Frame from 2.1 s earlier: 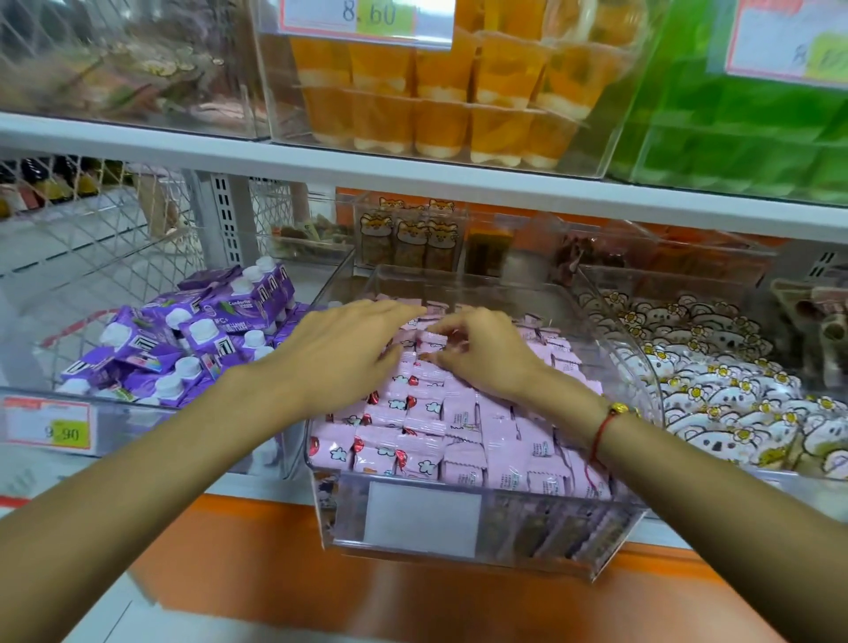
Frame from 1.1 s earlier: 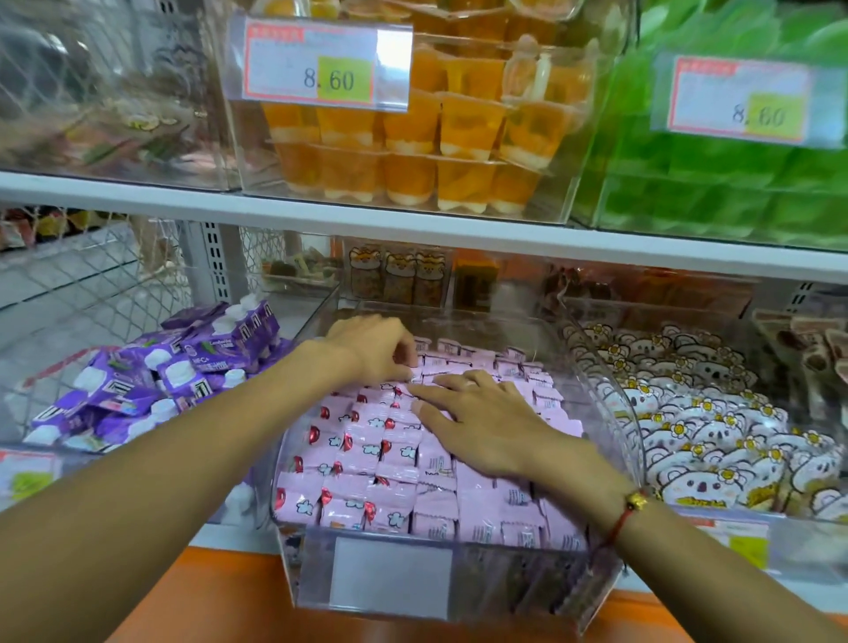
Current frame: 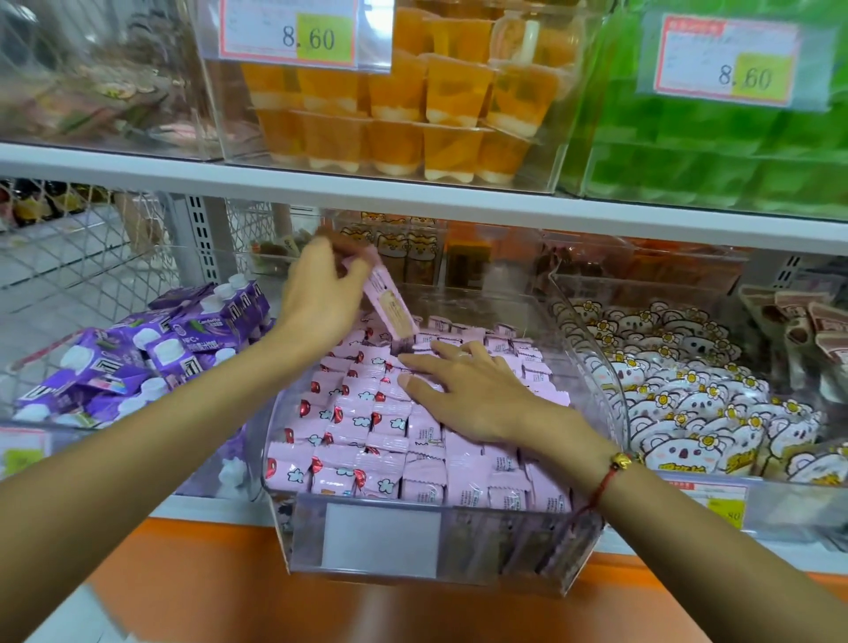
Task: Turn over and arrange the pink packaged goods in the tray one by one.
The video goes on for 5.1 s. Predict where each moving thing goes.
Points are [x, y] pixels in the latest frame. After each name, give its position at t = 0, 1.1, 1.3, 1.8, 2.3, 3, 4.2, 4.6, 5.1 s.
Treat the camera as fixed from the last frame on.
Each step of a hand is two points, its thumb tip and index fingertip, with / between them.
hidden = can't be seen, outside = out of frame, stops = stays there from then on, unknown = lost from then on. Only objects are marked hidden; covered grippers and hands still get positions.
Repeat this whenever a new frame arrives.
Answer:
pink wrapped snack bar: [388, 300] [427, 299] [440, 323] [391, 306] [388, 315] [403, 336] hidden hidden hidden
pink wrapped snack bar: hidden hidden hidden hidden hidden hidden [396, 303] [400, 288] [431, 312]
left hand: [371, 245]/[373, 252] [410, 324]/[409, 320] [424, 337]/[427, 302] [388, 280]/[383, 256] [385, 306]/[382, 289] [393, 325]/[408, 328] [394, 255]/[392, 258] [352, 230]/[353, 241] [422, 292]/[426, 279]
right hand: [400, 376]/[396, 353] [443, 294]/[438, 295] [430, 316]/[433, 285] [410, 382]/[411, 340] [413, 379]/[415, 351] [416, 345]/[413, 323] [405, 371]/[404, 347] [417, 296]/[446, 256] [454, 280]/[425, 310]

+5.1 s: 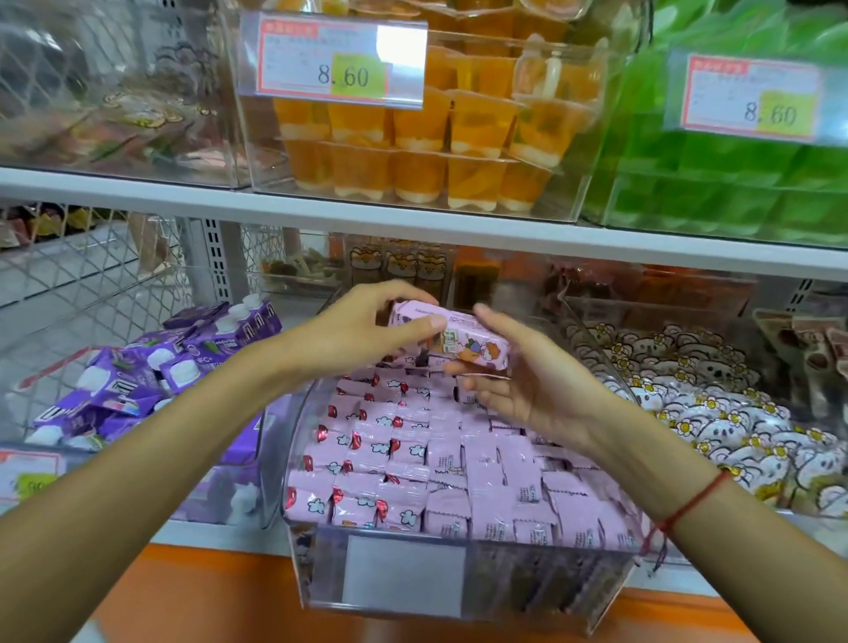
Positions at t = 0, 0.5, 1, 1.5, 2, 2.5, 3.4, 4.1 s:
pink wrapped snack bar: [450, 337] [473, 318] [470, 319] [412, 347] hidden hidden hidden hidden
pink wrapped snack bar: hidden hidden hidden hidden hidden [420, 345] [420, 330] [455, 325]
left hand: [441, 318]/[444, 303] [423, 300]/[426, 304] [396, 344]/[411, 348] [383, 319]/[415, 298] [410, 355]/[426, 353] [426, 335]/[428, 335] [427, 309]/[430, 302] [403, 284]/[400, 293]
right hand: [473, 306]/[443, 335] [489, 315]/[484, 317] [475, 312]/[495, 312] [415, 357]/[411, 337] [432, 380]/[429, 355] [430, 383]/[428, 359] [430, 384]/[426, 358] [456, 344]/[458, 303]

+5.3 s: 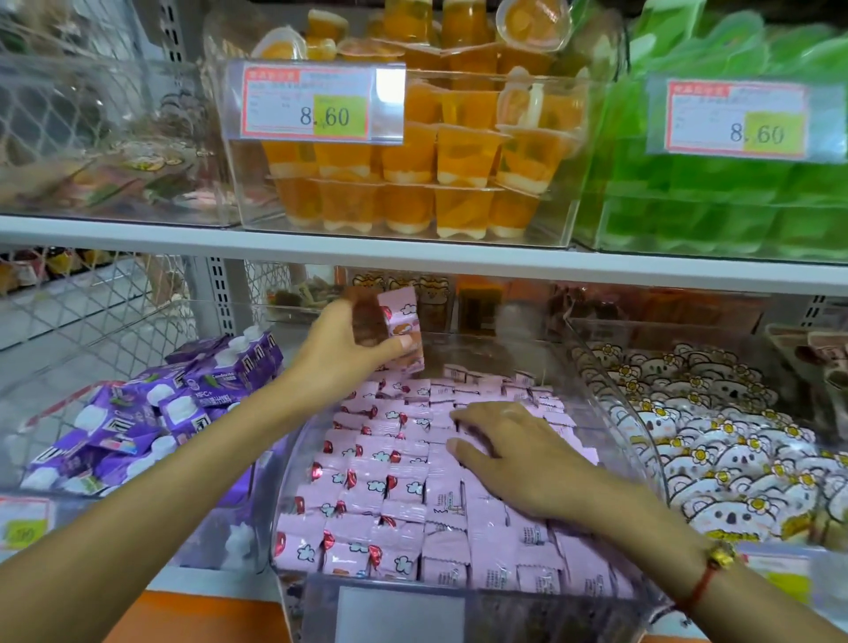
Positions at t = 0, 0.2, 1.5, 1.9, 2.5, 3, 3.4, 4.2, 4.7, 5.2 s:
pink wrapped snack bar: [403, 330] [416, 329] [420, 383] hidden hidden hidden hidden hidden hidden hidden
pink wrapped snack bar: [445, 570] [445, 570] [445, 570] [445, 570] [445, 570] [439, 565] [468, 495] [450, 489] [437, 453] [407, 513]
left hand: [415, 338]/[400, 304] [431, 344]/[408, 306] [415, 372]/[425, 368] [421, 389]/[448, 372] [453, 579]/[445, 539] [414, 566]/[425, 529] [408, 542]/[422, 507] [382, 445]/[436, 498] [391, 475]/[381, 404] [386, 500]/[410, 417]
right hand: [444, 438]/[446, 398] [444, 434]/[445, 406] [474, 430]/[451, 415] [486, 552]/[456, 466] [423, 564]/[426, 526] [437, 516]/[442, 518] [521, 407]/[508, 421] [495, 436]/[465, 445] [476, 558]/[494, 498] [481, 549]/[476, 531]

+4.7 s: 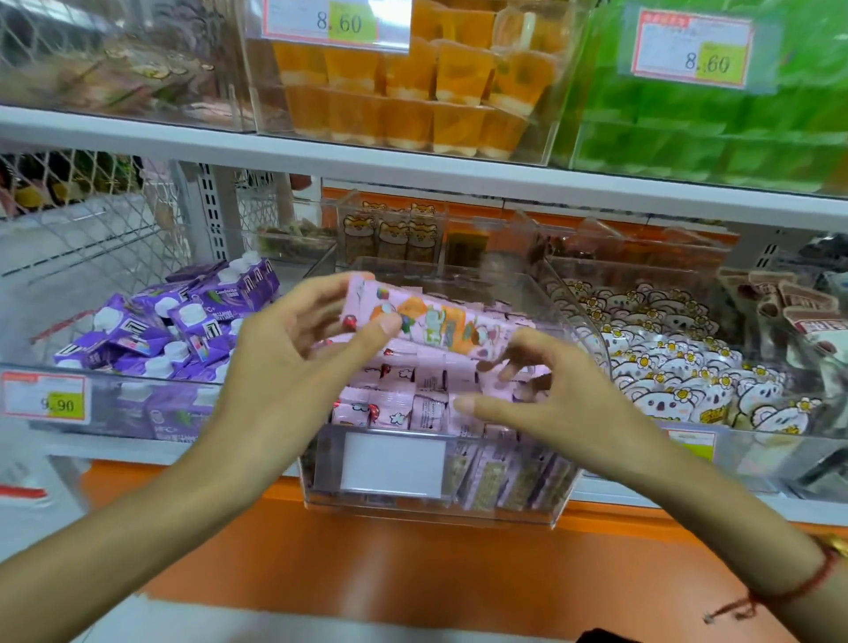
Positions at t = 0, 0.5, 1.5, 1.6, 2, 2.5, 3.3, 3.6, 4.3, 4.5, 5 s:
pink wrapped snack bar: [429, 322] [405, 364] [429, 420] stops
pink wrapped snack bar: hidden hidden [434, 397] [434, 397] [429, 395] [481, 306] [452, 342] [441, 354] [446, 354] [447, 376] [431, 403]
left hand: [396, 323]/[387, 276] [390, 346]/[408, 293] [419, 413]/[434, 399] [415, 410]/[430, 405] [409, 414]/[422, 409] [424, 408]/[431, 372] [401, 325]/[420, 355] [405, 320]/[426, 343] [413, 412]/[423, 396] [411, 412]/[410, 383] [418, 387]/[427, 365]
right hand: [457, 400]/[472, 372] [460, 412]/[456, 401] [422, 390]/[431, 385] [414, 393]/[421, 391] [416, 368]/[422, 365] [537, 257]/[524, 269] [515, 296]/[489, 272] [431, 363]/[422, 314] [436, 350]/[443, 303] [440, 375]/[422, 345] [477, 348]/[445, 345]

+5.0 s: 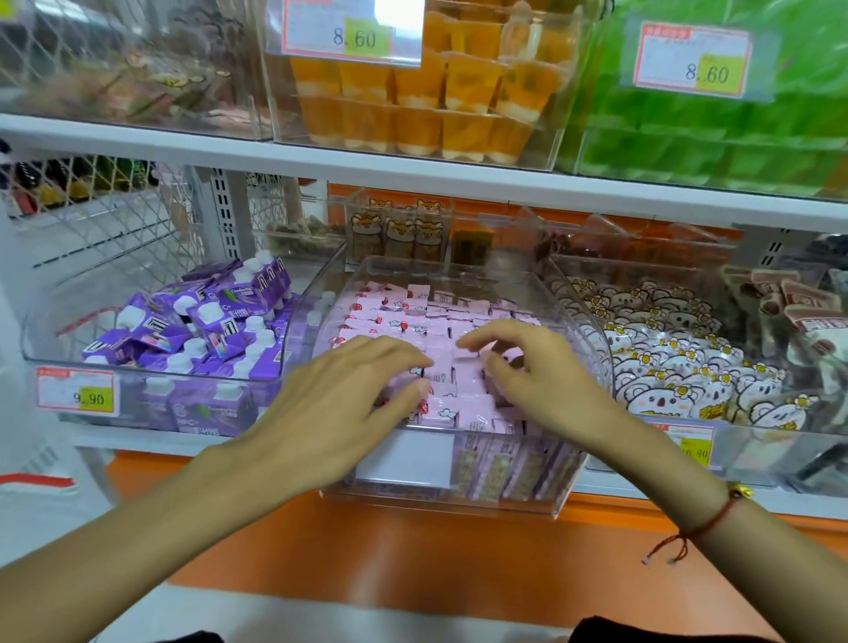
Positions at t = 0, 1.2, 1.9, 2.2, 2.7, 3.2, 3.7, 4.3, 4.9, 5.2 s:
pink wrapped snack bar: [444, 381] [477, 311] [428, 328] [470, 285] [478, 320] [442, 339] [435, 378] [443, 374] stops
pink wrapped snack bar: hidden hidden hidden hidden hidden hidden hidden [446, 352] [441, 350] [469, 300]
left hand: [429, 383]/[437, 361] [438, 378]/[424, 339] [408, 296]/[420, 343] [414, 335]/[414, 305] [424, 372]/[438, 359] [417, 383]/[427, 362] [422, 376]/[443, 344] [441, 386]/[447, 356] [442, 382]/[443, 353] [441, 380]/[445, 347]
right hand: [484, 346]/[453, 342] [534, 272]/[524, 269] [437, 350]/[428, 294] [461, 319]/[470, 301] [464, 317]/[523, 265] [407, 340]/[456, 304] [446, 373]/[432, 348] [456, 345]/[445, 355] [441, 335]/[443, 341] [507, 254]/[506, 255]

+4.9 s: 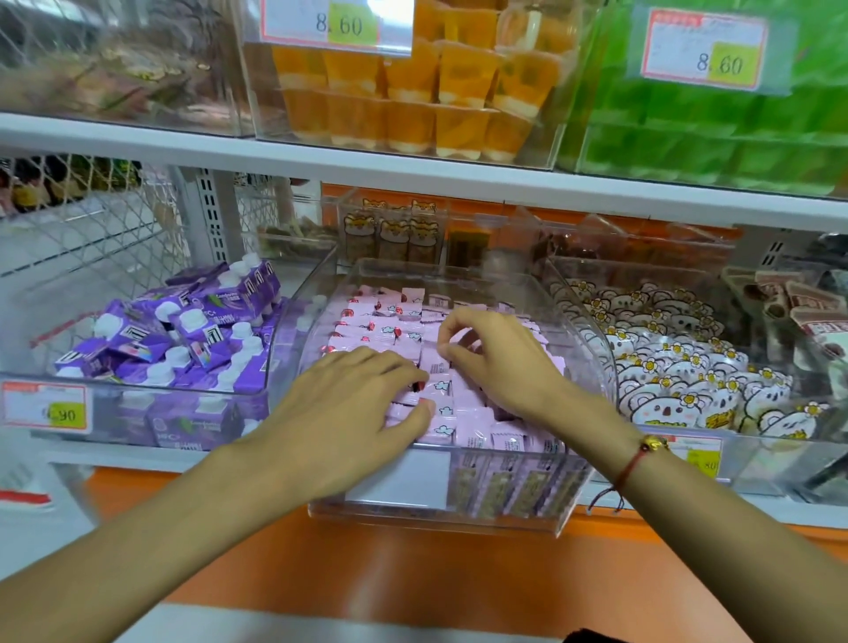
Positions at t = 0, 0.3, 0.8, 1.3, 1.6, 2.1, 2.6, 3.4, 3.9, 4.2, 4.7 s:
pink wrapped snack bar: [436, 358] [465, 307] [450, 322] [444, 305] [481, 312] [445, 313] [433, 365] hidden hidden hidden hidden
pink wrapped snack bar: hidden hidden hidden hidden hidden hidden hidden [435, 354] [432, 342] [424, 272] [440, 314]
left hand: [437, 395]/[438, 363] [436, 393]/[440, 356] [424, 343]/[436, 310] [394, 305]/[405, 306] [434, 387]/[445, 365] [432, 393]/[441, 367] [429, 394]/[435, 372] [444, 352]/[442, 351] [433, 313]/[429, 322] [395, 224]/[397, 232] [379, 269]/[395, 287]
right hand: [436, 343]/[439, 349] [506, 257]/[504, 259] [514, 291]/[505, 295] [448, 318]/[440, 309] [483, 301]/[479, 284] [438, 312]/[451, 279] [443, 357]/[424, 360] [442, 380]/[431, 353] [445, 382]/[433, 357] [446, 381]/[430, 358] [445, 337]/[449, 309]

